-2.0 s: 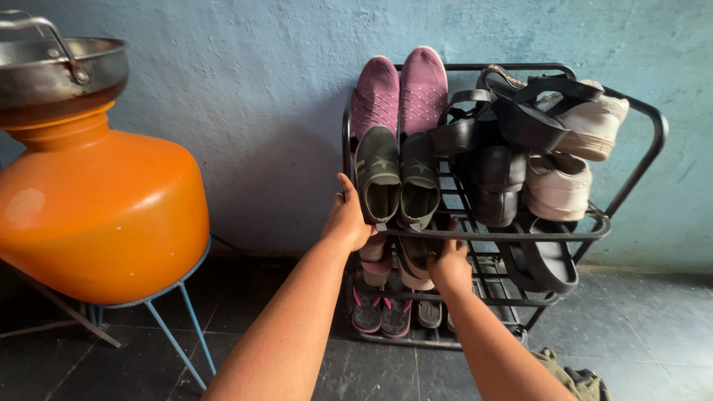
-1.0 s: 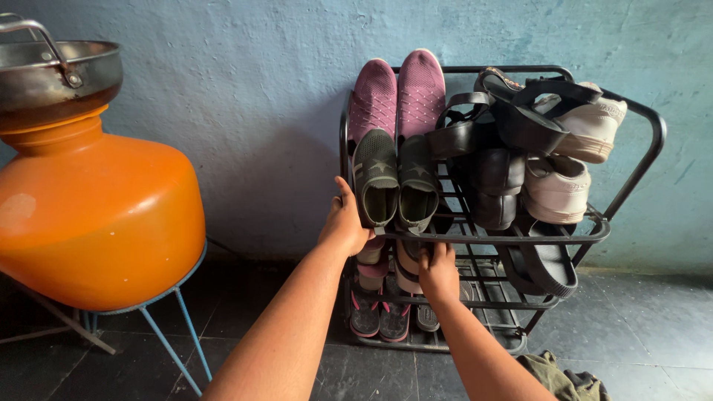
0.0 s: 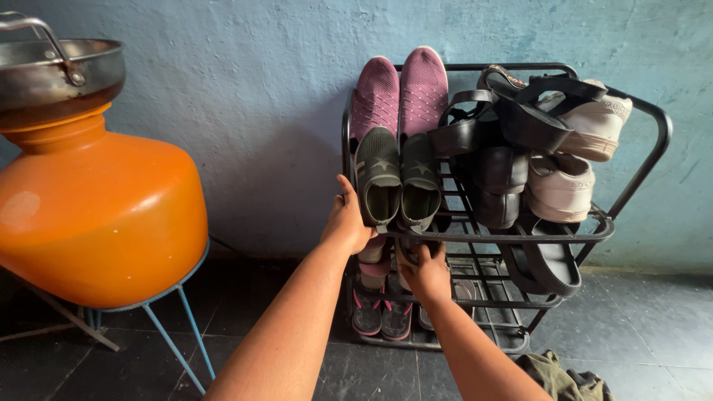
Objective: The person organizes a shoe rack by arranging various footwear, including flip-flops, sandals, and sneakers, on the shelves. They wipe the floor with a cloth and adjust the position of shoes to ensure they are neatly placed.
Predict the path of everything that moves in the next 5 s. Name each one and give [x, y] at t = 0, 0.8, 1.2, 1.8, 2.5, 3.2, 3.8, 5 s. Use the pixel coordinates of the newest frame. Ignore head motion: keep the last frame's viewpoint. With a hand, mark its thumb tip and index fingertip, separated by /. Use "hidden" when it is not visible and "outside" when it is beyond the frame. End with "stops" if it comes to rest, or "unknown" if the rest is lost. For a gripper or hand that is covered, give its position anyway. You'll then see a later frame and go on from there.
black sandal with patterned strap: [525, 108] [525, 108] [526, 107] [534, 92] [530, 111] [536, 102] [539, 91] [546, 102]
right hand: [401, 267]/[416, 247] [418, 267]/[423, 254] [516, 146]/[574, 114] [520, 149]/[569, 126] [516, 153]/[564, 128] [509, 163]/[558, 137] [505, 171]/[553, 151] [513, 167]/[559, 156]

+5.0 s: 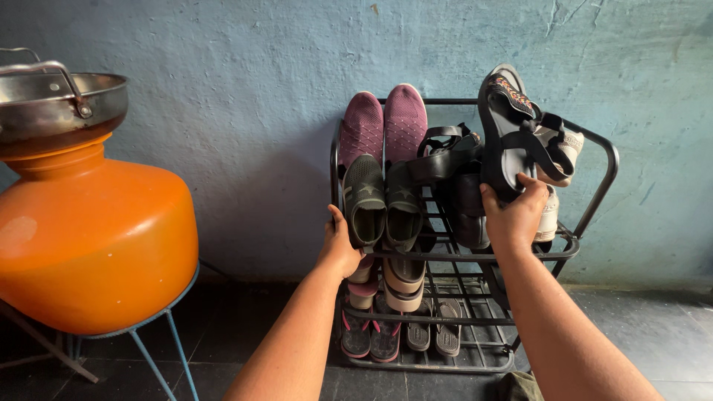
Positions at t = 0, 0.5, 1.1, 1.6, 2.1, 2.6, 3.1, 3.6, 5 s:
black sandal with patterned strap: [509, 130] [503, 125] [472, 164] [462, 219] [510, 323] [471, 305] [458, 275] [459, 273] [447, 257]
right hand: [484, 188]/[523, 178] [482, 193]/[521, 182] [466, 234]/[507, 217] [478, 287]/[516, 261] [564, 386]/[589, 355] [473, 347]/[504, 329] [440, 317]/[478, 303] [461, 320]/[479, 295] [450, 293]/[446, 264]

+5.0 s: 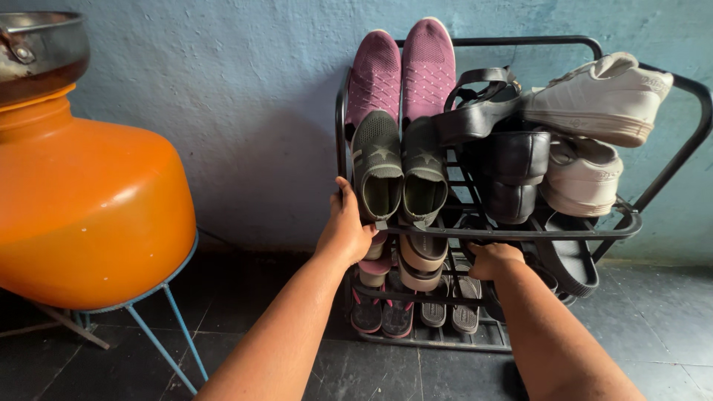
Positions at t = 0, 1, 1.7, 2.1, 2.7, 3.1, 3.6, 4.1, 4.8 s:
black sandal with patterned strap: [477, 236] [480, 248] [488, 257] [485, 257] [489, 282] stops
black sandal with patterned strap: [480, 110] [480, 110] [480, 110] [480, 110] [480, 110] [480, 110] [482, 104] [490, 95] [504, 154]
left hand: [374, 224]/[334, 174] [374, 222]/[333, 174] [373, 222]/[333, 173] [371, 224]/[334, 175] [375, 227]/[346, 191] [371, 226]/[345, 193] [371, 230]/[343, 200] [369, 242]/[343, 194] [362, 236]/[342, 188]
right hand: [474, 274]/[469, 240] [473, 266]/[487, 263] [483, 295]/[511, 277] [477, 294]/[488, 272] [455, 269]/[465, 265] [447, 165]/[471, 107] [436, 145]/[466, 105] [449, 131]/[495, 102] [519, 247]/[572, 223]

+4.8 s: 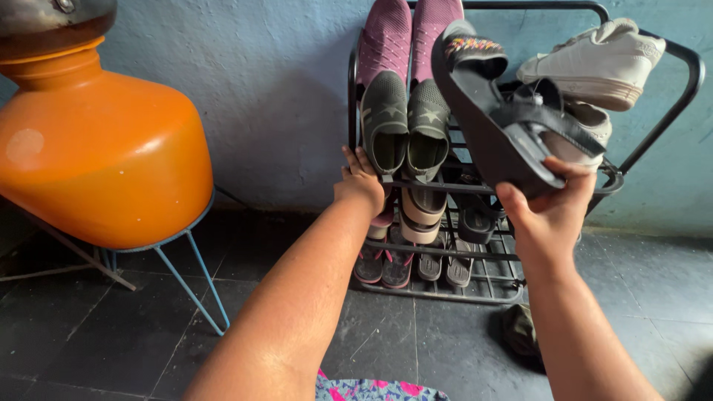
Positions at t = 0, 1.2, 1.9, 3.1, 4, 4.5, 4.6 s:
black sandal with patterned strap: [499, 111] [518, 238] [488, 209] stops
left hand: [369, 192]/[352, 148] [367, 190]/[352, 147] [365, 194]/[353, 150] [365, 190]/[350, 150] [382, 258]/[374, 223] [382, 254]/[383, 222] [384, 253]/[382, 221]
right hand: [505, 190]/[552, 171] [525, 290]/[571, 268] [478, 221]/[510, 206] [442, 284]/[469, 245] [448, 301]/[466, 250] stops

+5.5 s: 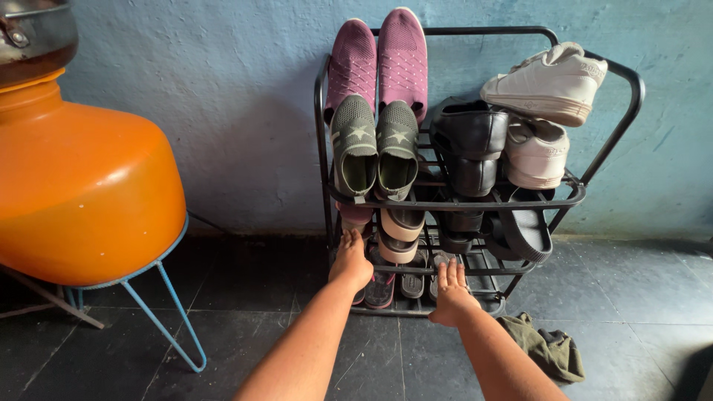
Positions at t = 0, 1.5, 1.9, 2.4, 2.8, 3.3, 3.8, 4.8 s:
black rubber slide: [526, 225] [526, 225] [526, 225] [526, 225] [525, 224] [522, 226] [524, 239] [559, 295]
left hand: [357, 261]/[352, 227] [368, 305]/[357, 262] [354, 313]/[358, 264] stops
right hand: [431, 320]/[445, 264] [436, 319]/[446, 266] [429, 313]/[448, 263] [549, 252]/[536, 262] [530, 244]/[538, 250] [533, 241]/[526, 255] [539, 272]/[529, 275] [647, 356]/[636, 358]

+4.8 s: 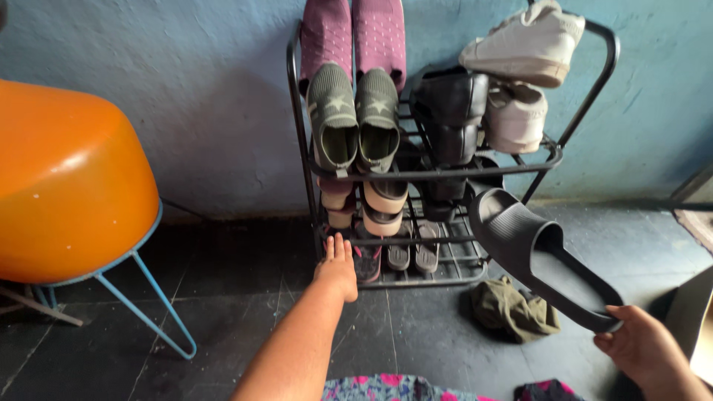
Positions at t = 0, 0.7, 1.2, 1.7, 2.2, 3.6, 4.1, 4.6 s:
black rubber slide: [538, 256] [502, 288] [475, 254] [467, 250] [461, 246] stops
black rubber slide: [486, 178] [486, 178] [486, 178] [486, 178] [486, 178] [513, 228] [511, 310] [479, 252]
right hand: [618, 306]/[608, 309] [551, 309]/[555, 321] [488, 278]/[487, 279] [475, 272]/[485, 283] [455, 274]/[462, 275] [565, 299]/[577, 275] [565, 373]/[572, 351] [485, 297]/[498, 283]

